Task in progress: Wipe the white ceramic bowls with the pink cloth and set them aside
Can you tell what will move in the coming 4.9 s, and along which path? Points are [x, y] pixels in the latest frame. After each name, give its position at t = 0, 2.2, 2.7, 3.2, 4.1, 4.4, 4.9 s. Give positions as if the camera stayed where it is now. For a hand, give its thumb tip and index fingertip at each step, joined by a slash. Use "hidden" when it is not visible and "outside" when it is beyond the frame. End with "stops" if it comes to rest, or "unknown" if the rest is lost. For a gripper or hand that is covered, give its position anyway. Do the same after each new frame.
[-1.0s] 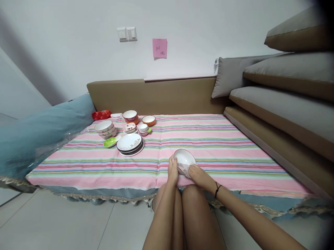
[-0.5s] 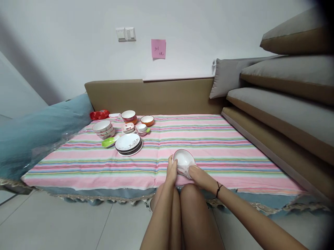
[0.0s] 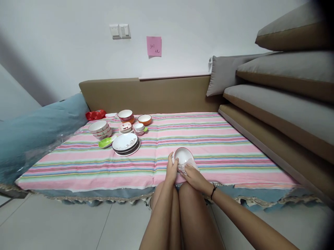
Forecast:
pale pink cloth: [184, 167] [186, 168] [186, 166] [185, 166] [181, 170] [179, 171] [186, 156]
left hand: [177, 159]/[174, 152] [176, 156]/[174, 152] [172, 156]/[173, 154] [174, 157]/[171, 153] [174, 158]/[177, 157] [172, 157]/[174, 158] [170, 154]/[174, 156]
right hand: [181, 171]/[177, 171] [186, 170]/[182, 169] [188, 170]/[185, 172] [188, 169]/[184, 172] unknown

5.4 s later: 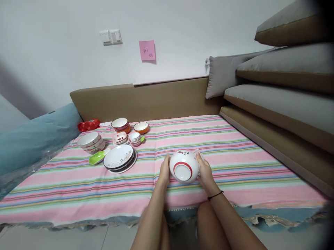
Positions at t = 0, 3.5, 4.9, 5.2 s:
white ceramic bowl with red base: [184, 166] [181, 156] [182, 156] [181, 160]
pale pink cloth: [197, 153] hidden [193, 147] [185, 149]

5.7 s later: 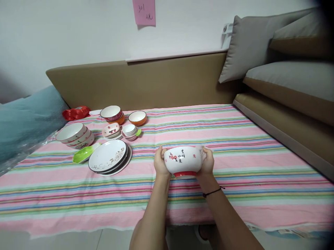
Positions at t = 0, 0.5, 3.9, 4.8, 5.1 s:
white ceramic bowl with red base: [183, 160] [188, 158] [188, 159] [187, 164] [188, 165]
pale pink cloth: hidden hidden [208, 152] [198, 149] [199, 151]
left hand: [161, 144]/[164, 157] [168, 143]/[173, 146] [166, 143]/[175, 147] [169, 143]/[169, 160] [170, 143]/[170, 161]

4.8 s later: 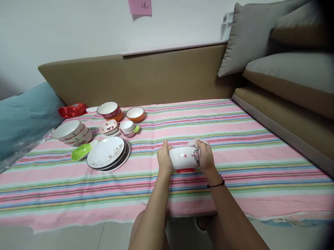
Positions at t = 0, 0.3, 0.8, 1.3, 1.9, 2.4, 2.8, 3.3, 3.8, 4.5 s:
left hand: [166, 139]/[167, 155] [167, 139]/[168, 156] [167, 141]/[170, 158] [168, 142]/[169, 158] [169, 142]/[170, 158] stops

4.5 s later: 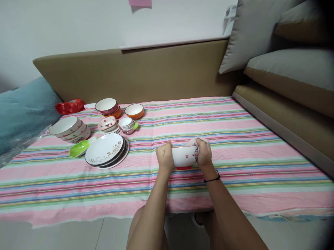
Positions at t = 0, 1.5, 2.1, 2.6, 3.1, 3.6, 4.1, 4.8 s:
white ceramic bowl with red base: [184, 158] [184, 157] [183, 157] [186, 154] [188, 151] [183, 160] [174, 145] [190, 146]
pale pink cloth: [194, 142] [194, 142] [194, 141] [199, 140] [205, 139] [191, 147] [191, 151] [210, 146]

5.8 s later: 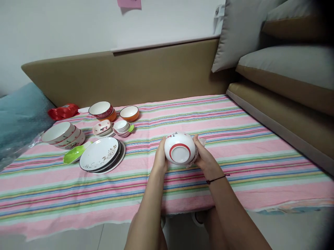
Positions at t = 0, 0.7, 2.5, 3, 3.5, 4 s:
white ceramic bowl with red base: [180, 149] [179, 149] [181, 153] [170, 151] stops
pale pink cloth: [200, 144] [199, 144] [197, 144] [183, 140] [172, 147] [171, 146]
left hand: [166, 136]/[172, 138] [162, 137]/[170, 140] [161, 141]/[164, 150] [152, 142]/[156, 150] [155, 142]/[159, 150] [157, 142]/[162, 151]
right hand: [192, 134]/[185, 138] [192, 135]/[187, 139] [196, 138]/[191, 141] [185, 142]/[177, 134] [171, 153]/[165, 139] [170, 153]/[164, 138]

